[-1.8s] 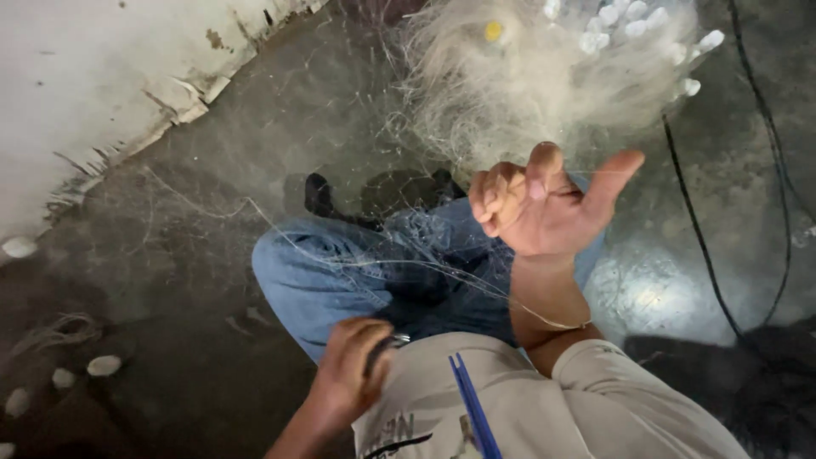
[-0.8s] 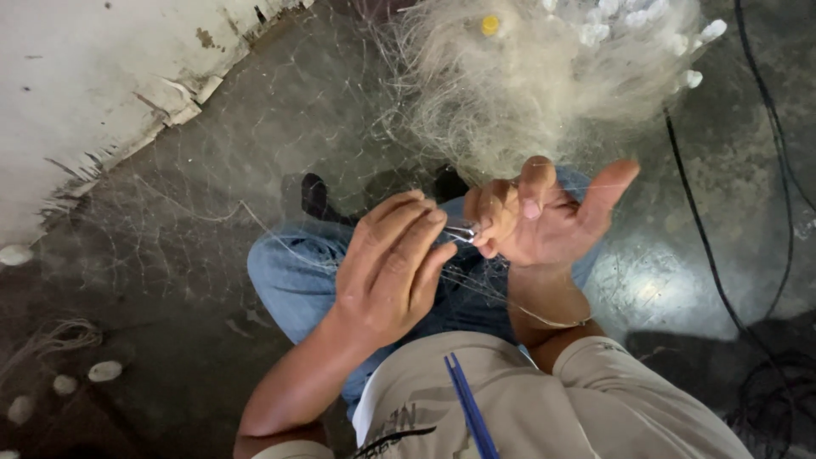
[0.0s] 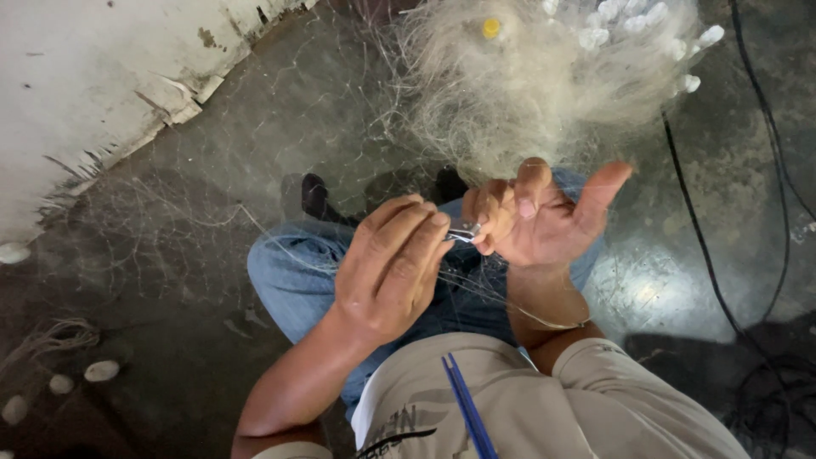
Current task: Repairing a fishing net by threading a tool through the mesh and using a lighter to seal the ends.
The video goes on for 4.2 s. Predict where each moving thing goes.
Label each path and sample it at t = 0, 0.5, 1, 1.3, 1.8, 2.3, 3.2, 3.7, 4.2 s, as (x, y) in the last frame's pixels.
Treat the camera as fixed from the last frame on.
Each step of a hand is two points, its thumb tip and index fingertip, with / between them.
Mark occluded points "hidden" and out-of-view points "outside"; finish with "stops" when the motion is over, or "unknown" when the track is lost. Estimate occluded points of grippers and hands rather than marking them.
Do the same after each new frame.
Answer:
metal nail clipper: (459, 235) (458, 232) (448, 224) (446, 223) (448, 225) (419, 263) hidden hidden hidden
blue netting needle: (472, 414) (472, 414) (472, 414) (472, 414) (472, 414) (472, 414) (472, 414) (472, 414) (526, 434)
translucent fishing net: (468, 261) (468, 261) (462, 259) (463, 259) (463, 259) (447, 239) (420, 232) (425, 233) (423, 224)
left hand: (451, 239)/(441, 220) (450, 233)/(438, 219) (440, 229)/(434, 215) (444, 232)/(437, 210) (441, 231)/(442, 207) (420, 270)/(414, 253) (387, 347)/(387, 325) (402, 257)/(402, 239) (470, 368)/(490, 381)
right hand: (626, 168)/(523, 221) (622, 174)/(521, 219) (620, 181)/(514, 219) (614, 180)/(517, 216) (610, 177)/(513, 219) (625, 168)/(529, 187) (673, 141)/(564, 165) (641, 125)/(537, 174) (630, 163)/(521, 180)

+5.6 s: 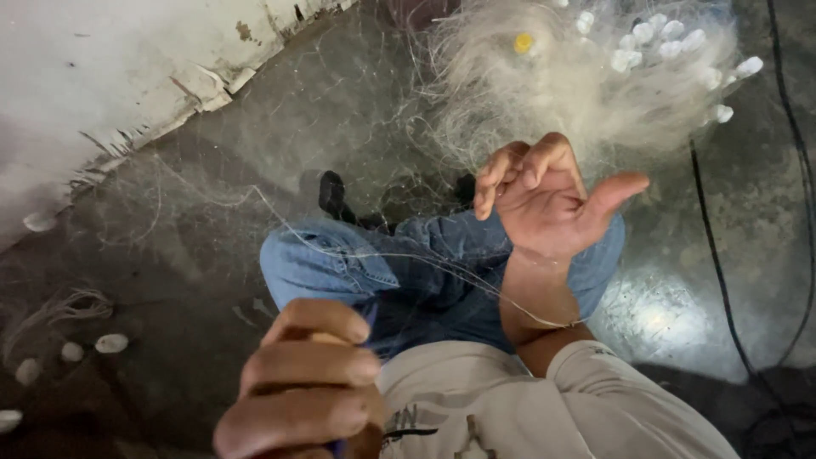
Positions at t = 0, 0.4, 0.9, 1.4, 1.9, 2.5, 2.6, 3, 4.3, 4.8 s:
blue netting needle: (354, 382) (357, 437) (423, 368) (435, 252) (457, 179) (316, 241) (191, 241) (125, 268) (365, 184) (450, 276)
translucent fishing net: (440, 229) (434, 230) (441, 218) (459, 229) (461, 238) (450, 231) (448, 232) (446, 235) (442, 242) (432, 229)
left hand: (359, 449)/(350, 447) outside/(367, 396) (411, 351)/(428, 328) (406, 226)/(432, 197) (451, 179)/(452, 164) (322, 265)/(311, 252) (161, 265)/(200, 251) (127, 276)/(195, 260) (386, 175)/(396, 170) (466, 268)/(469, 264)
right hand: (637, 186)/(523, 183) (625, 180)/(513, 178) (490, 179)/(512, 170) (471, 158)/(510, 167) (489, 177)/(517, 174) (513, 176)/(523, 173) (512, 181)/(523, 175) (498, 192)/(529, 185) (502, 215)/(516, 191) (450, 216)/(505, 190)

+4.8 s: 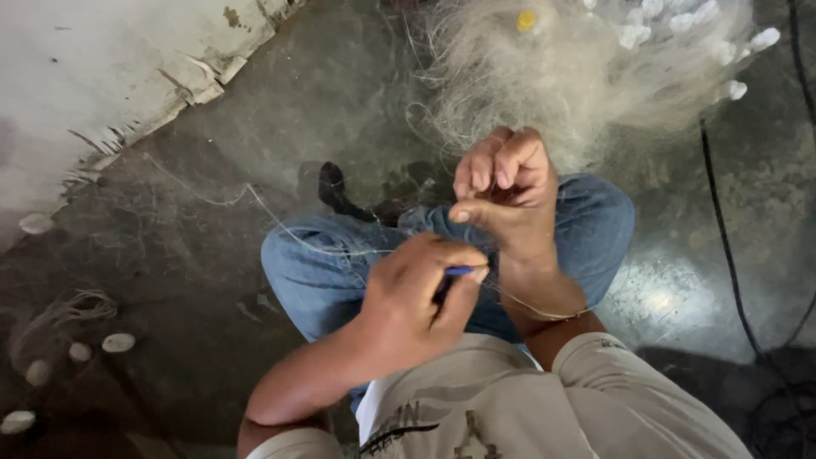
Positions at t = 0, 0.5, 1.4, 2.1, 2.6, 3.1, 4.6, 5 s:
blue netting needle: (453, 272) (437, 284) (458, 210) (490, 311) (395, 361) (358, 203) (401, 259) (486, 196)
translucent fishing net: (433, 223) (436, 224) (468, 258) (442, 232) (445, 230) (447, 238) (480, 240) (500, 241)
left hand: (470, 265)/(473, 261) (434, 292)/(454, 282) (449, 213)/(451, 200) (508, 359)/(524, 358) outside/(388, 453) (391, 224)/(390, 188) (455, 205)/(466, 175) (465, 173)/(510, 152)
right hand: (452, 210)/(510, 180) (496, 210)/(514, 183) (595, 234)/(517, 206) (524, 210)/(520, 194) (593, 179)/(543, 171) (601, 183)/(542, 177) (653, 220)/(619, 188) (657, 229)/(618, 200)

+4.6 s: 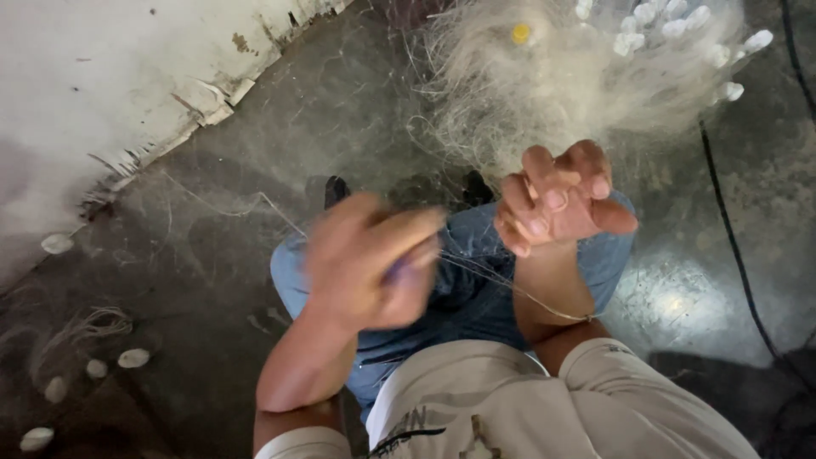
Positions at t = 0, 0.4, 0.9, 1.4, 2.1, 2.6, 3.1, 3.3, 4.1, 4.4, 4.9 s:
metal nail clipper: hidden hidden hidden hidden hidden hidden hidden hidden (399, 329) (472, 228) (478, 191)
blue netting needle: (396, 269) (479, 206) (479, 206) (465, 240) (487, 321) (509, 397) stops
translucent fishing net: (472, 249) (490, 249) (490, 250) (501, 251) (449, 227) (460, 222) (455, 216) (457, 216) (467, 229) (485, 254) (478, 246)
left hand: (443, 216)/(451, 187) (455, 185)/(495, 165) (465, 188)/(498, 158) (477, 235)/(462, 171) (523, 447)/(550, 427) (413, 348)/(414, 334) (391, 369)/(389, 357) (383, 364)/(382, 356) (407, 327)/(420, 308) (462, 237)/(461, 199) (467, 198)/(468, 169)
right hand: (636, 225)/(600, 195) (640, 233)/(597, 206) (637, 231)/(594, 202) (639, 223)/(597, 194) (652, 205)/(608, 178) (662, 225)/(621, 182) (643, 220)/(598, 186) (647, 217)/(600, 184) (643, 230)/(598, 203) (637, 254)/(586, 224) (616, 227)/(569, 200)

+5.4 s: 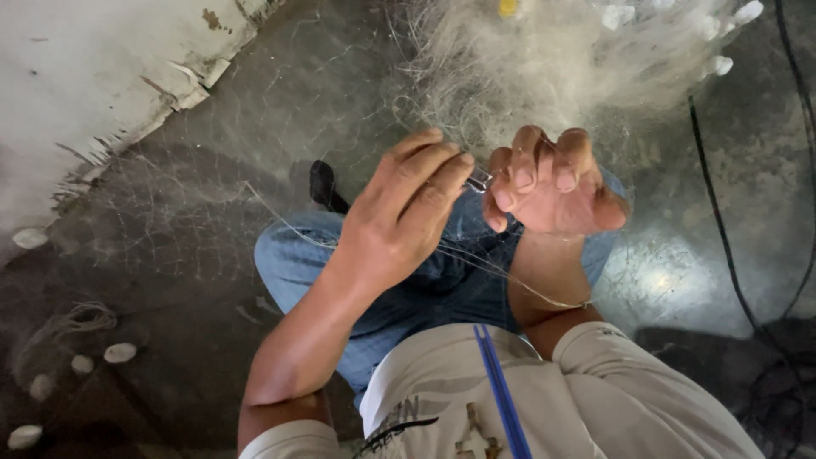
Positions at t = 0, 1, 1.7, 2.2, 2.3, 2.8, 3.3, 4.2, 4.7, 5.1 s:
metal nail clipper: (476, 179) (453, 172) (478, 167) (484, 166) (485, 166) (484, 168) (485, 166) (391, 193) (436, 263) (481, 200)
translucent fishing net: (469, 240) (464, 236) (487, 231) (492, 234) (491, 235) (489, 234) (489, 234) (464, 228) (473, 228) (494, 236)
left hand: (464, 182)/(466, 160) (445, 172)/(446, 151) (476, 178)/(474, 146) (483, 176)/(481, 147) (482, 176)/(481, 148) (481, 178)/(477, 151) (480, 175)/(479, 154) (408, 206)/(394, 168) (424, 271)/(414, 234) (466, 200)/(484, 185)
right hand: (617, 215)/(565, 190) (640, 213)/(579, 186) (630, 204)/(571, 173) (626, 206)/(567, 178) (624, 207)/(567, 179) (621, 203)/(564, 178) (627, 203)/(564, 180) (630, 198)/(578, 166) (657, 198)/(612, 175) (661, 223)/(613, 197)

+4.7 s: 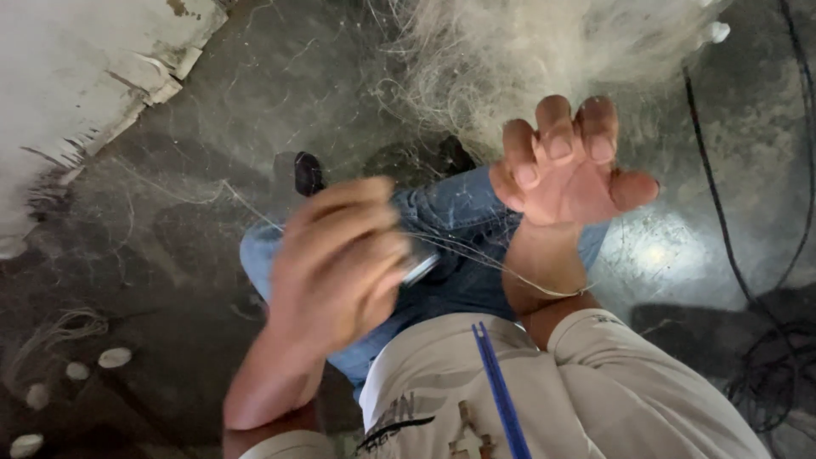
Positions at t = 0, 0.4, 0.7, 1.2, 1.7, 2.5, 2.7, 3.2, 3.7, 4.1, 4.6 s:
metal nail clipper: (417, 265) (463, 194) (474, 199) (480, 207) (485, 206) (458, 199) (379, 274) (381, 320) hidden hidden hidden
blue netting needle: (501, 394) (501, 394) (501, 394) (501, 394) (501, 394) (501, 394) (501, 394) (501, 394) (501, 394) (439, 307) (478, 203)
translucent fishing net: (456, 223) (477, 233) (483, 236) (479, 241) (476, 244) (469, 238) (458, 224) (444, 208) (434, 213) (436, 222) (509, 226)
left hand: (404, 274)/(392, 236) (447, 194)/(464, 179) (460, 196)/(470, 174) (463, 198)/(479, 180) (472, 197)/(477, 182) (442, 190)/(449, 179) (396, 261)/(373, 239) (381, 317)/(383, 305) (409, 351)/(405, 334) (421, 308)/(445, 291) (500, 193)/(507, 176)
right hand: (649, 185)/(600, 163) (654, 213)/(601, 187) (655, 224)/(600, 195) (652, 228)/(595, 202) (652, 222)/(594, 198) (654, 218)/(602, 197) (658, 200)/(604, 176) (664, 140)/(617, 119) (651, 168)/(593, 142) (638, 188)/(557, 177) (663, 136)/(578, 128)

